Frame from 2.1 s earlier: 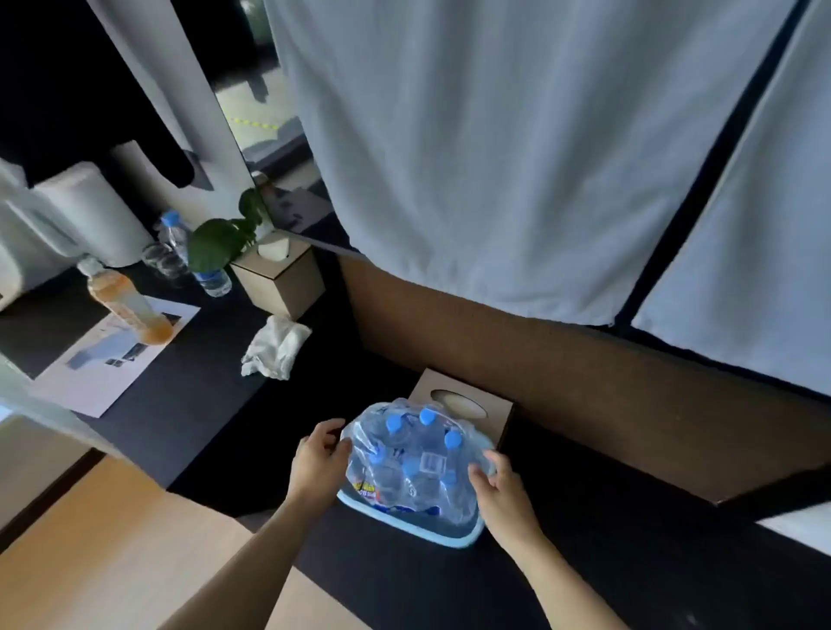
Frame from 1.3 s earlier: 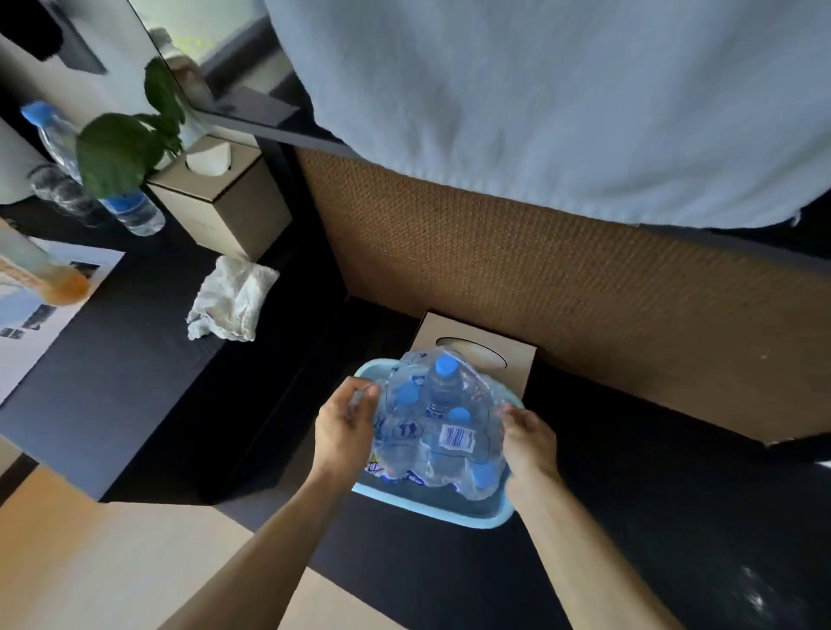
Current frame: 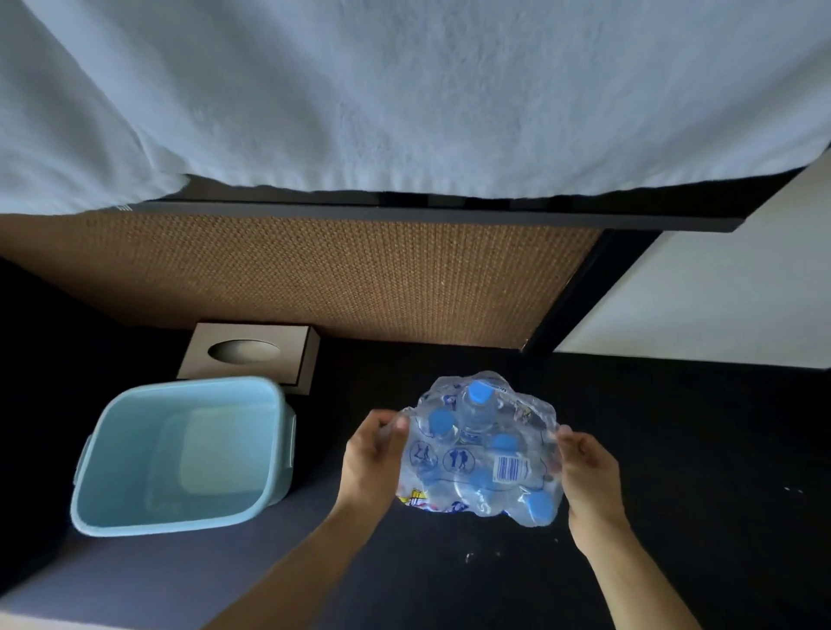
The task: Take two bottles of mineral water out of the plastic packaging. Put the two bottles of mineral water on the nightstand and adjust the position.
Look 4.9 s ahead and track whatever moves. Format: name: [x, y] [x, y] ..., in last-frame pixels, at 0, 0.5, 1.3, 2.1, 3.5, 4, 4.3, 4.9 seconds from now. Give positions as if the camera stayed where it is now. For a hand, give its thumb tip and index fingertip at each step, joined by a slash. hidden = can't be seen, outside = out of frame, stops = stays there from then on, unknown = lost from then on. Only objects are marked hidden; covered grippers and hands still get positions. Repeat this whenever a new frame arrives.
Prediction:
blue-capped water bottle: [440, 434] [438, 426] [432, 418] hidden hidden hidden hidden hidden
left hand: [403, 418]/[407, 431] [409, 422]/[391, 400] [457, 425]/[448, 391] unknown
right hand: [558, 429]/[546, 446] [553, 428]/[563, 416] [487, 428]/[499, 403] unknown

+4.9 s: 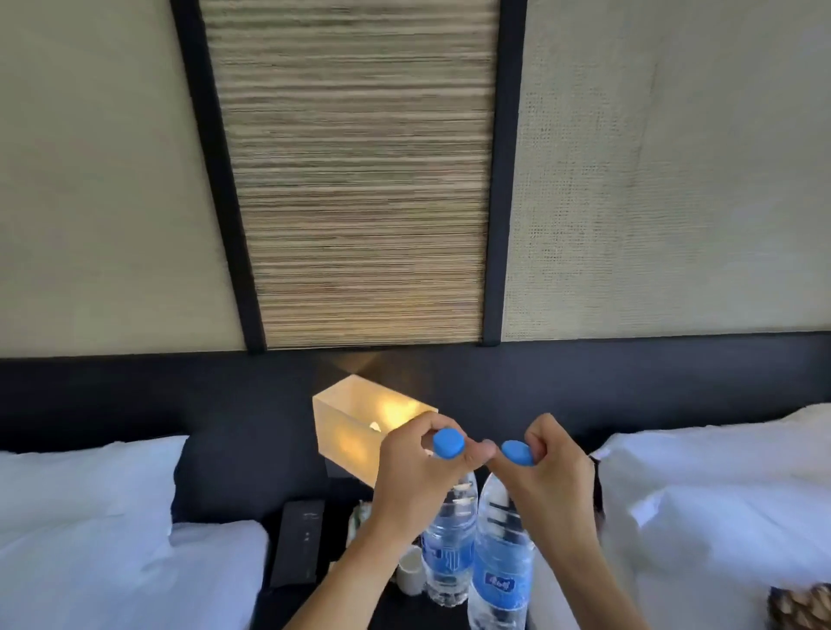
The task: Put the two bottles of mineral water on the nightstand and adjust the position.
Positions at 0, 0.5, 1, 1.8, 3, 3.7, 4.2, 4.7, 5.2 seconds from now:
blue-capped water bottle: [449, 522] [476, 491] [446, 531] [444, 523] stops
blue-capped water bottle: [504, 546] [497, 504] [464, 530] [460, 529] [459, 533] [459, 530] stops
left hand: [491, 445]/[464, 447] [504, 482]/[488, 477] [465, 504]/[453, 500] [453, 498]/[454, 480] [455, 496]/[454, 478] [452, 503]/[453, 481] stops
right hand: [488, 449]/[542, 464] [493, 464]/[520, 475] [467, 488]/[481, 502] [467, 497]/[473, 497] [458, 502]/[472, 494] [458, 504]/[473, 489] [458, 507]/[473, 493] stops

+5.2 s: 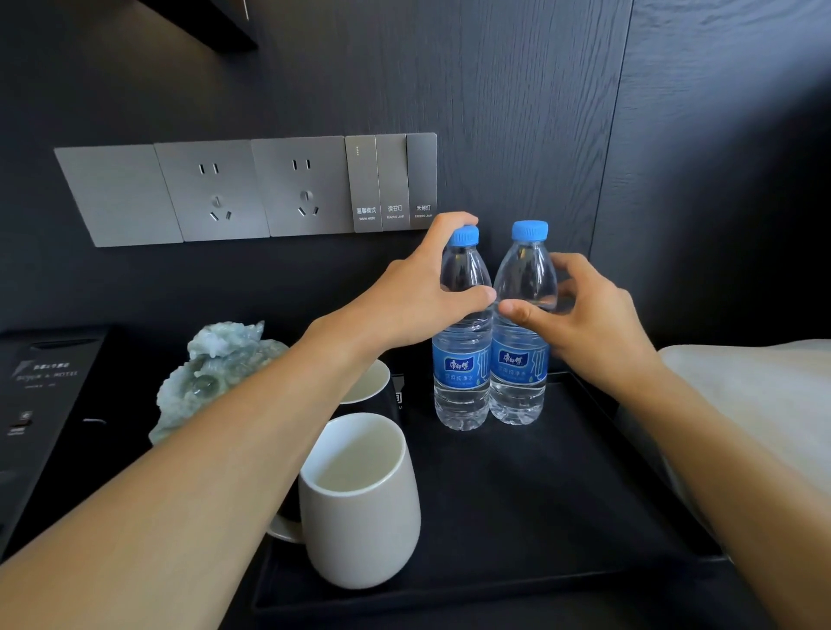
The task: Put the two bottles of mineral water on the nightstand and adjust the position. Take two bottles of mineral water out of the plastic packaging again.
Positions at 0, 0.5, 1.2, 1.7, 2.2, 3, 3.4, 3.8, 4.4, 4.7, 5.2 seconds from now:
blue-capped water bottle: [462, 331] [462, 330] [489, 272] hidden hidden hidden hidden hidden hidden hidden hidden
blue-capped water bottle: [522, 327] [521, 323] [559, 348] hidden hidden hidden hidden hidden hidden hidden hidden
left hand: [493, 288]/[478, 218] [490, 313]/[477, 219] [656, 212]/[677, 182] unknown
right hand: [503, 305]/[536, 259] [509, 321]/[533, 258] [720, 172]/[696, 193] unknown

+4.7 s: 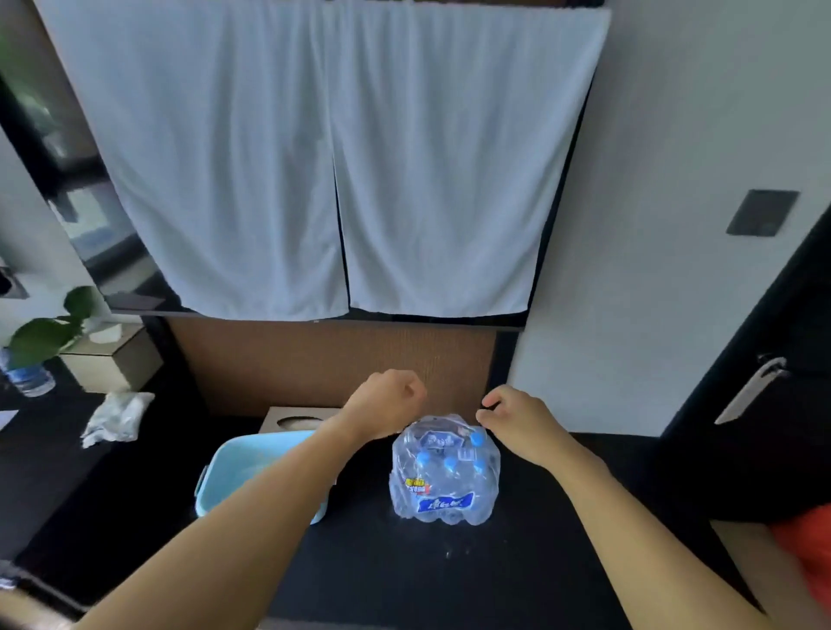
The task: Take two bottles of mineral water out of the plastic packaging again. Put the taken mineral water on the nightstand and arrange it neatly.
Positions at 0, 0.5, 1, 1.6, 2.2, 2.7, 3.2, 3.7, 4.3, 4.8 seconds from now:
blue-capped water bottle: [422, 483] [422, 483] [422, 483] [423, 471] [424, 413] [609, 322] hidden hidden hidden hidden
blue-capped water bottle: [451, 490] [450, 483] [450, 480] [450, 482] [454, 434] [668, 328] hidden hidden hidden hidden
left hand: [415, 391]/[423, 406] [418, 455]/[422, 448] [414, 470]/[418, 457] [431, 462]/[421, 448] [439, 405]/[436, 396] [661, 291]/[658, 284] unknown
right hand: [480, 409]/[480, 404] [440, 448]/[443, 435] [452, 461]/[449, 451] [441, 471]/[450, 457] [455, 417]/[467, 418] [688, 293]/[710, 305] unknown

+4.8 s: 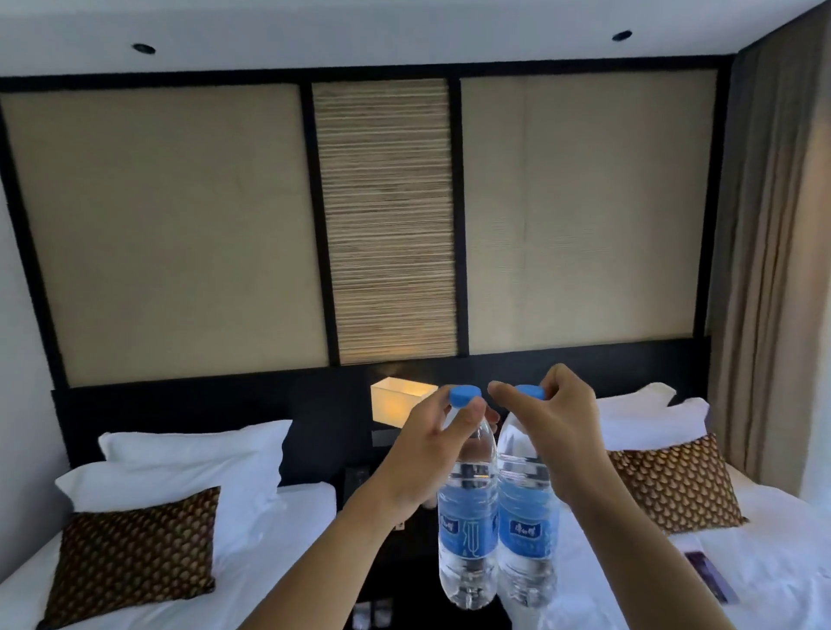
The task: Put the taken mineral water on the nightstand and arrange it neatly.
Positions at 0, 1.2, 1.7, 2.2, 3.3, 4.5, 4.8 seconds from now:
blue-capped water bottle: [467, 503] [454, 382] [450, 454] [447, 469] stops
blue-capped water bottle: [527, 500] [468, 384] [463, 453] [459, 468] stops
left hand: [483, 398]/[488, 405] [458, 368]/[457, 365] [456, 439]/[455, 437] [451, 452]/[450, 448] [449, 457]/[448, 458] stops
right hand: [492, 383]/[532, 398] [459, 373]/[472, 373] [458, 432]/[467, 437] [454, 444]/[462, 449] [454, 456]/[463, 459] stops

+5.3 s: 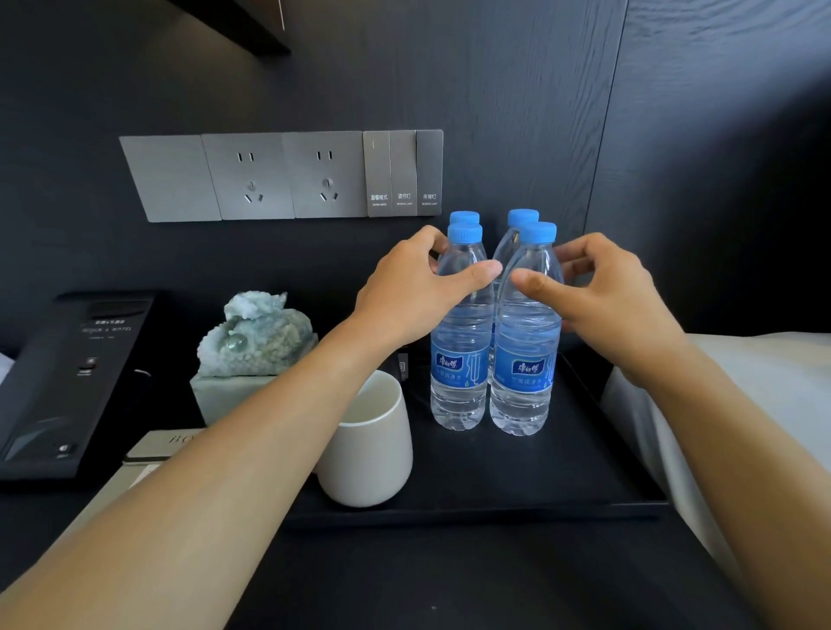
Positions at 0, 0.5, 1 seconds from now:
right hand: [513, 270]/[548, 258] [506, 298]/[535, 270] [504, 286]/[531, 262]

